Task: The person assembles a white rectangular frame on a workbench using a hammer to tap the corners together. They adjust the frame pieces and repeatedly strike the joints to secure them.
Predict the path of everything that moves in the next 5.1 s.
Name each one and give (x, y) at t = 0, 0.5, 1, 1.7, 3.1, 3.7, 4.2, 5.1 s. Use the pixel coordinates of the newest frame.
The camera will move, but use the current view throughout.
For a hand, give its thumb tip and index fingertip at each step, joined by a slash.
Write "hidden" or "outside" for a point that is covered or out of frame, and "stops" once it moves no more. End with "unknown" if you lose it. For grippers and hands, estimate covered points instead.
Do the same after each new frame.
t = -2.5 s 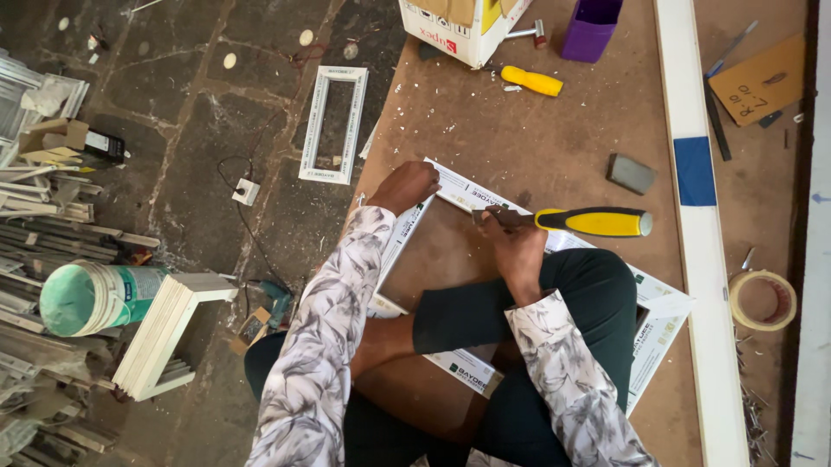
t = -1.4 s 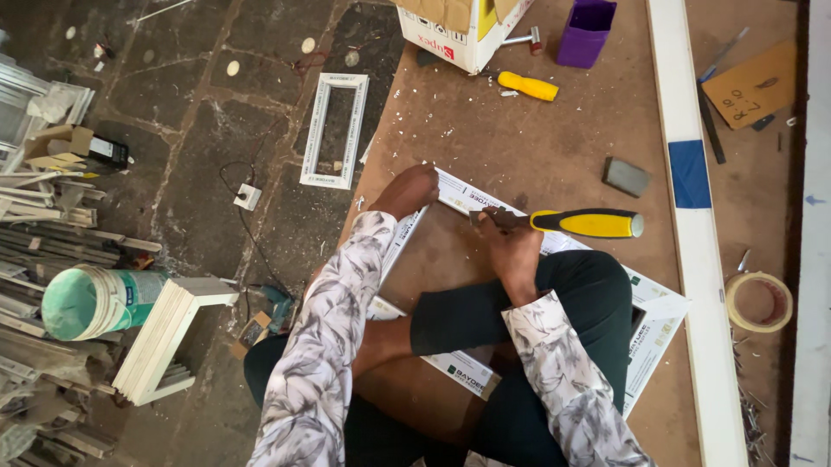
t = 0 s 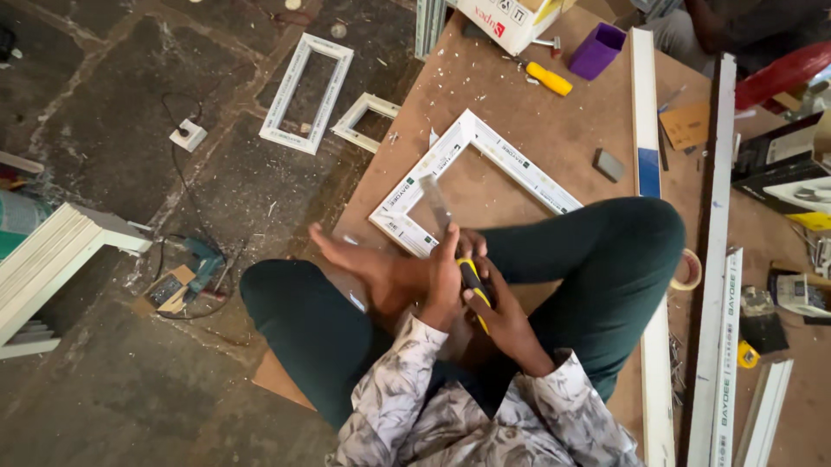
large white rectangular PVC frame: (506, 236) (503, 232) (495, 234) stops
chisel with yellow and black handle: (462, 259) (493, 211) (479, 205) (476, 208) (467, 171) (479, 202) (471, 187) (473, 179)
left hand: (455, 232)/(471, 251) (458, 171)/(445, 166) (467, 156)/(442, 137) (467, 158)/(439, 140) (461, 144)/(432, 154) (469, 156)/(435, 150) (469, 150)/(434, 152) (471, 145)/(434, 144)
right hand: (471, 293)/(478, 260) (493, 226)/(491, 227) (483, 223)/(488, 205) (478, 225)/(483, 208) (468, 185)/(471, 166) (478, 217)/(485, 197) (476, 208)/(479, 184) (478, 196)/(480, 173)

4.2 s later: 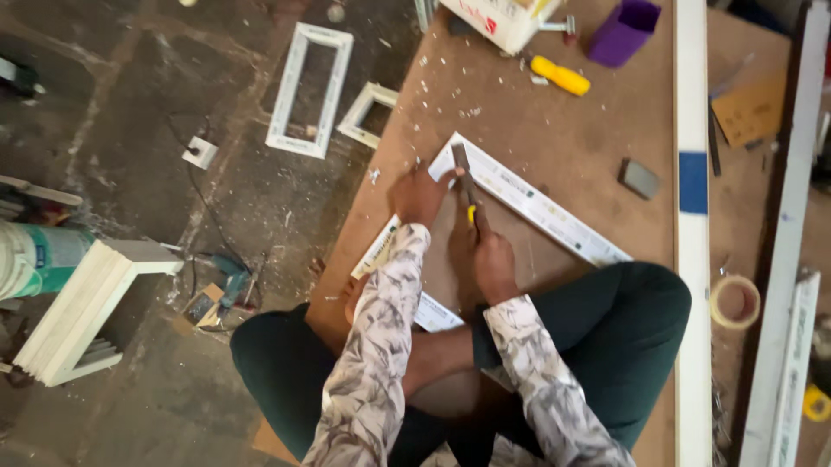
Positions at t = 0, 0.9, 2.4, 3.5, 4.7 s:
chisel with yellow and black handle: (471, 210) (471, 205) (485, 228) (486, 204) (490, 204)
right hand: (478, 235)/(480, 206) (477, 224)/(479, 196) (487, 245)/(493, 220) (487, 224)/(495, 201) (489, 221)/(495, 194)

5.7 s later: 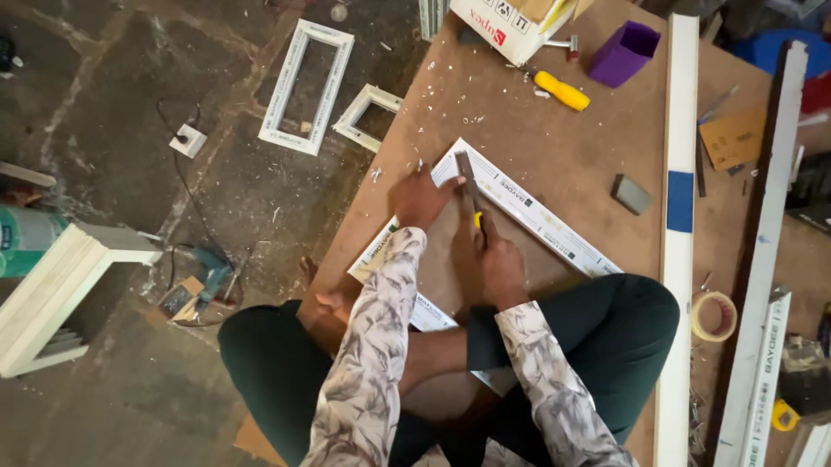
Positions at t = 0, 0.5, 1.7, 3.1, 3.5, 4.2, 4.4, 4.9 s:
large white rectangular PVC frame: (493, 272) (492, 273) (492, 270) (489, 265) (490, 258) (490, 257) (490, 251) (480, 260)
chisel with yellow and black handle: (476, 217) (472, 209) (470, 197) (551, 189) (520, 197) (519, 198) (518, 197) (502, 216)
left hand: (466, 179)/(430, 171) (466, 179)/(431, 171) (465, 186)/(427, 170) (496, 275)/(483, 244) (396, 292)/(376, 268) (369, 267)/(344, 266) (362, 249)/(349, 255) (358, 250)/(355, 250)
right hand: (478, 235)/(485, 214) (472, 223)/(478, 200) (473, 213)/(476, 191) (544, 211)/(543, 199) (515, 220)/(523, 231) (516, 220)/(523, 229) (514, 217)/(528, 225) (348, 381)/(332, 384)

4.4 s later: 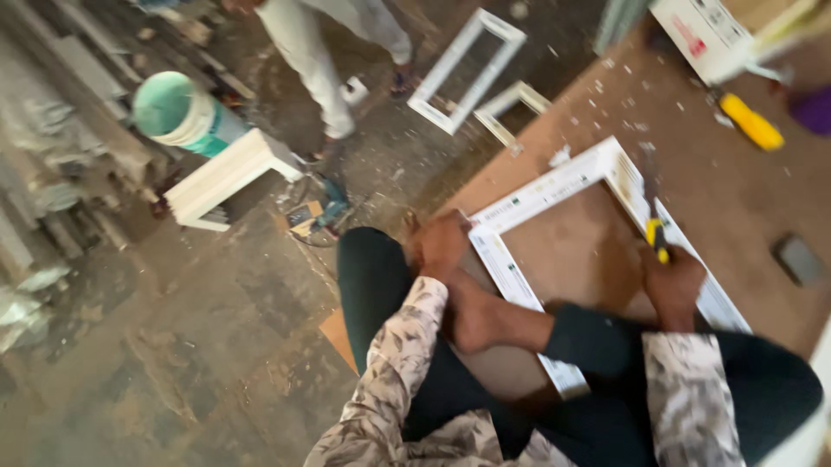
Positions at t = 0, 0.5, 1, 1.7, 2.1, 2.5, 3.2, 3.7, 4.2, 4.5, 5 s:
large white rectangular PVC frame: (604, 266) (590, 269) (592, 254) (610, 266) (654, 340) (666, 357) (730, 308) (637, 309) (630, 311) (625, 317) (623, 310)
chisel with yellow and black handle: (654, 226) (640, 222) (660, 219) (720, 204) (806, 256) outside outside outside outside (723, 272) outside
left hand: (477, 220)/(462, 222) (474, 218)/(470, 218) (463, 204)/(456, 195) (490, 212)/(464, 203) (520, 212)/(507, 211) (528, 210)/(524, 212) (663, 194)/(669, 132) (612, 224)/(600, 174) (593, 235)/(579, 185) (588, 241)/(579, 192) (598, 234)/(589, 178)
right hand: (642, 244)/(654, 258) (427, 323)/(414, 318) (438, 315)/(421, 310) (672, 230)/(707, 239) (789, 297)/(804, 281) outside outside (745, 338)/(761, 345) outside (719, 288)/(741, 282) outside

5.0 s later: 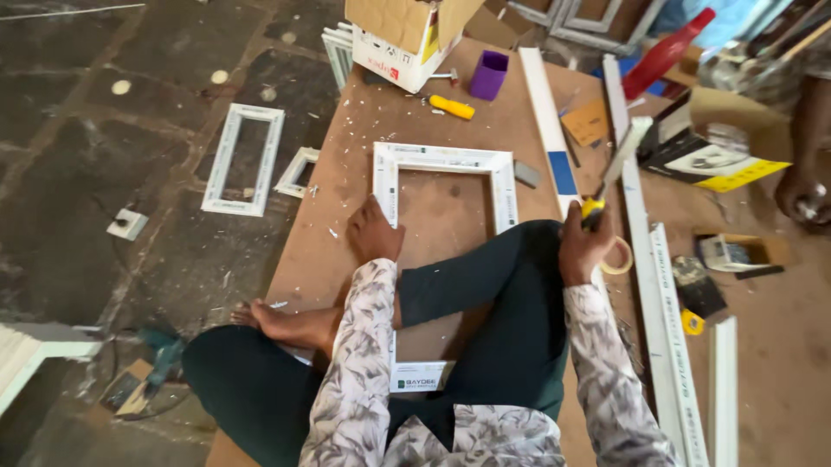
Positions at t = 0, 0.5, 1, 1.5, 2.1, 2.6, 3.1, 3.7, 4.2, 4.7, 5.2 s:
large white rectangular PVC frame: (448, 266) (444, 267) (434, 278) (427, 278) (450, 271) (451, 271) (449, 274) (443, 271) stops
chisel with yellow and black handle: (597, 200) (465, 234) (433, 242) (432, 219) (453, 175) (412, 123) (407, 127) (501, 192) (504, 194) (501, 191) (495, 192)
left hand: (401, 224)/(370, 189) (396, 226)/(372, 200) (360, 238)/(371, 236) (382, 265)/(385, 263) (365, 240)/(363, 245) (375, 242)/(372, 245) (378, 243)/(371, 246) (377, 196)/(370, 178) (375, 192)/(375, 176) (374, 189)/(372, 178) (374, 178)/(374, 175)
right hand: (573, 202)/(580, 200) (473, 249)/(470, 239) (471, 252)/(439, 234) (407, 250)/(403, 236) (404, 199)/(402, 195) (376, 153)/(376, 148) (373, 157)/(379, 154) (449, 204)/(452, 201) (449, 203)/(449, 206) (448, 199)/(448, 197) (442, 201)/(442, 201)

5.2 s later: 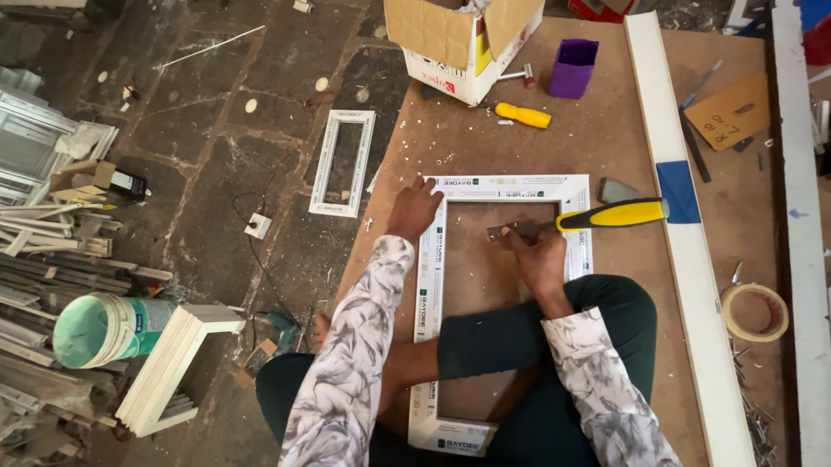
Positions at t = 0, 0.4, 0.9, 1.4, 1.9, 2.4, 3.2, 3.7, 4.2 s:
chisel with yellow and black handle: (578, 221) (578, 223) (576, 220) (499, 143) (485, 135) (494, 152) (554, 181) (557, 176) (556, 174)
left hand: (437, 201)/(438, 197) (431, 198)/(429, 191) (398, 184)/(394, 169) (440, 191)/(433, 176) (442, 195)/(436, 182) (441, 193)/(437, 181) (433, 187)/(435, 183) (428, 166)/(433, 156) (446, 199)/(445, 186)
right hand: (507, 232)/(510, 231) (507, 235)/(512, 234) (506, 236)/(512, 236) (452, 167)/(452, 168) (447, 164)/(450, 161) (463, 189)/(471, 188) (502, 219)/(504, 216) (502, 211)/(504, 209) (500, 208)/(501, 206)

